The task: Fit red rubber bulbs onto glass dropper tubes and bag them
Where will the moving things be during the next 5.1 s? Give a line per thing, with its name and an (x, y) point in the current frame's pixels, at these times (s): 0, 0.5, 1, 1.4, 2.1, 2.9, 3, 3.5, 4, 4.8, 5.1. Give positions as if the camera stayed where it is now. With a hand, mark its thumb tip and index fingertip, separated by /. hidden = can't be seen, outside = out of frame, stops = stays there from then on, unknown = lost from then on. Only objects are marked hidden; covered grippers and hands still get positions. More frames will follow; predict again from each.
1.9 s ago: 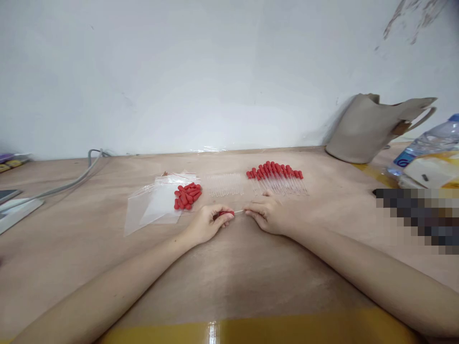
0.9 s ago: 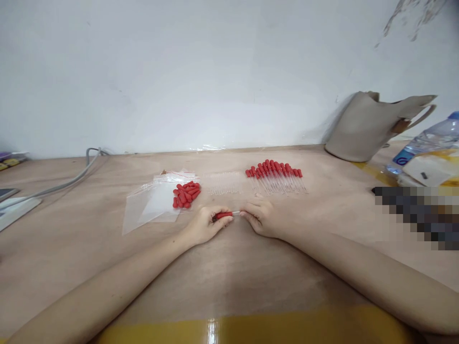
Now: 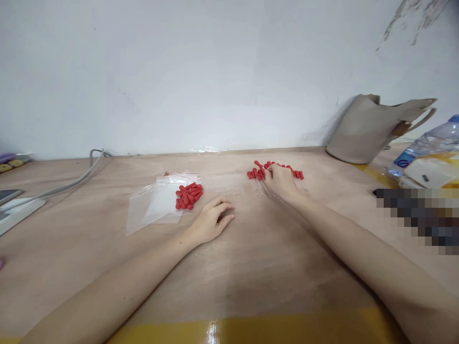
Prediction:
red rubber bulb: hidden hidden hidden hidden (211, 185) (227, 209) (226, 207) (227, 212) (225, 208) (226, 214) (226, 212)
clear glass dropper tube: hidden hidden hidden hidden (252, 192) (246, 205) (244, 207) (243, 211) (244, 206) (243, 212) (241, 210)
left hand: (232, 215)/(236, 210) (233, 216)/(237, 212) (233, 216)/(237, 212) (218, 199)/(219, 198) (211, 189)/(212, 187) (228, 210)/(231, 211) (228, 209)/(231, 210) (230, 213)/(233, 215) (232, 212)/(233, 208) (233, 217)/(235, 213) (232, 213)/(237, 209)
right hand: (268, 172)/(267, 176) (262, 179)/(265, 178) (245, 183)/(247, 183) (242, 183)/(245, 182) (259, 201)/(253, 197) (251, 209)/(248, 208) (250, 210)/(247, 209) (247, 212)/(241, 214) (248, 211)/(244, 209) (244, 213)/(243, 216) (242, 211)/(242, 216)

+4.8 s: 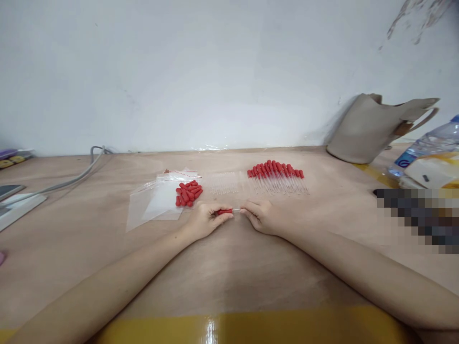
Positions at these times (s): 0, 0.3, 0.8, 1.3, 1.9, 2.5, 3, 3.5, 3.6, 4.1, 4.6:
red rubber bulb: (225, 211) (225, 210) (273, 164) (274, 165) hidden hidden hidden hidden hidden hidden hidden
clear glass dropper tube: (242, 210) (240, 208) (281, 174) hidden hidden hidden hidden hidden hidden hidden hidden
red rubber bulb: hidden hidden hidden hidden hidden hidden (192, 191) (221, 196) (227, 206) (229, 211) (226, 206)
clear glass dropper tube: hidden hidden hidden hidden hidden (250, 190) (249, 193) (248, 192) (250, 193) (245, 203) (243, 206)
left hand: (232, 215)/(234, 211) (231, 211)/(236, 207) (230, 212)/(233, 198) (230, 212)/(233, 205) (231, 214)/(236, 206) (223, 207)/(226, 202) (195, 197)/(191, 196) (218, 198)/(219, 198) (223, 206)/(225, 206) (231, 211)/(234, 212) (230, 208)/(233, 207)
right hand: (243, 211)/(242, 214) (241, 209)/(241, 214) (270, 169)/(272, 177) (268, 174)/(272, 178) (248, 180)/(251, 180) (253, 193)/(250, 190) (254, 196)/(249, 193) (255, 195)/(250, 195) (256, 196)/(252, 196) (250, 205)/(242, 203) (248, 208)/(237, 207)

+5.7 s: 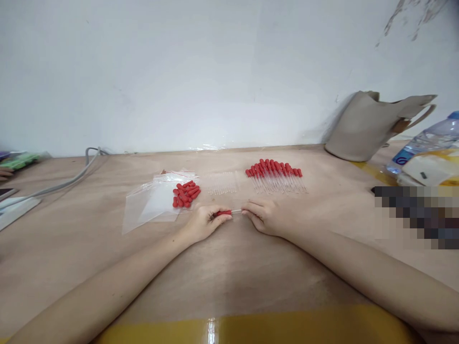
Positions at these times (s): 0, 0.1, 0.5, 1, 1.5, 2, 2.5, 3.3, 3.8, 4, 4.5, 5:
red rubber bulb: (224, 212) (224, 212) (224, 211) (255, 161) (260, 164) hidden hidden hidden hidden hidden hidden hidden
clear glass dropper tube: (242, 211) (242, 211) (241, 211) (264, 172) hidden hidden hidden hidden hidden hidden hidden hidden
red rubber bulb: hidden hidden hidden hidden hidden hidden hidden (193, 184) (224, 205) (225, 207) (224, 200) (222, 201)
clear glass dropper tube: hidden hidden hidden hidden hidden hidden (242, 182) (250, 196) (245, 194) (243, 195) (240, 201) (239, 204)
left hand: (230, 216)/(233, 213) (230, 216)/(233, 213) (230, 214)/(232, 212) (226, 209)/(229, 199) (226, 209)/(229, 209) (226, 209)/(229, 210) (216, 199)/(215, 198) (197, 185)/(193, 183) (223, 205)/(228, 205) (225, 207)/(225, 208) (224, 203)/(229, 200) (225, 203)/(227, 204)
right hand: (246, 211)/(243, 213) (244, 212)/(242, 213) (240, 211)/(241, 215) (263, 175)/(266, 183) (262, 175)/(268, 180) (238, 180)/(241, 178) (242, 180)/(244, 179) (251, 198)/(252, 200) (251, 198)/(246, 197) (250, 199)/(243, 196) (246, 205)/(241, 204) (243, 206)/(238, 207)

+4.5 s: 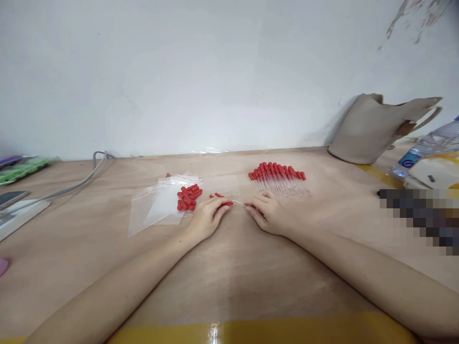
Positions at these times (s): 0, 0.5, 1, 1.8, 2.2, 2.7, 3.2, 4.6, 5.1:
red rubber bulb: (227, 204) (226, 204) (227, 208) (227, 213) (227, 213) (227, 212) (268, 161) hidden hidden
clear glass dropper tube: (244, 204) (242, 207) (245, 207) (244, 213) (243, 211) (243, 212) (276, 172) hidden hidden
left hand: (228, 206)/(233, 203) (228, 206)/(231, 207) (233, 211)/(235, 210) (235, 216)/(236, 213) (235, 217)/(237, 213) (233, 215)/(235, 211) (230, 213)/(233, 208) (231, 213)/(232, 212) (230, 213)/(232, 212)
right hand: (250, 208)/(245, 207) (247, 209)/(241, 210) (251, 207)/(246, 209) (245, 211)/(246, 216) (242, 210)/(247, 220) (242, 211)/(246, 219) (273, 172)/(275, 180) (246, 182)/(251, 178) (253, 185)/(254, 182)

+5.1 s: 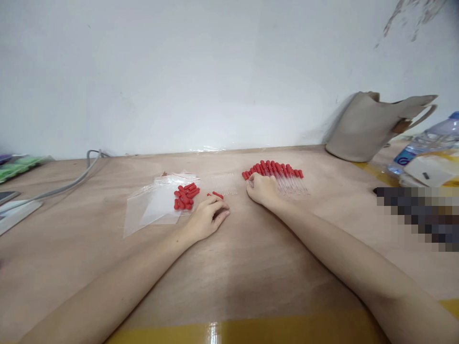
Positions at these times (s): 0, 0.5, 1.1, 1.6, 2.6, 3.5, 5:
red rubber bulb: (218, 195) (218, 196) (213, 198) (222, 204) (223, 204) (227, 216) (240, 187)
clear glass dropper tube: hidden hidden (247, 185) (251, 193) (239, 204) (244, 213) (255, 194)
left hand: (228, 212)/(229, 211) (217, 198)/(221, 192) (216, 200)/(217, 197) (224, 207)/(227, 203) (230, 207)/(224, 206) (233, 217)/(234, 216) (218, 209)/(220, 199)
right hand: (251, 183)/(251, 181) (236, 183)/(239, 183) (247, 183)/(245, 182) (257, 197)/(252, 196) (244, 208)/(240, 208) (247, 212)/(244, 215) (256, 195)/(254, 198)

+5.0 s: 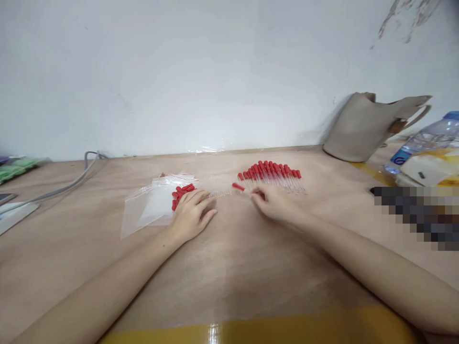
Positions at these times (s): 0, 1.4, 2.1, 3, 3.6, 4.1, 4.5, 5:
left hand: (217, 210)/(218, 199) (213, 208)/(213, 208) (226, 210)/(228, 209) (228, 213)/(232, 211) (228, 209)/(231, 204) (230, 215)/(231, 213) (230, 215)/(232, 213) (228, 211)/(232, 205)
right hand: (254, 195)/(252, 198) (237, 182)/(241, 185) (245, 208)/(237, 205) (245, 209)/(237, 209) (246, 206)/(242, 205) (244, 210)/(239, 213) (240, 211)/(237, 213) (239, 210)/(239, 216)

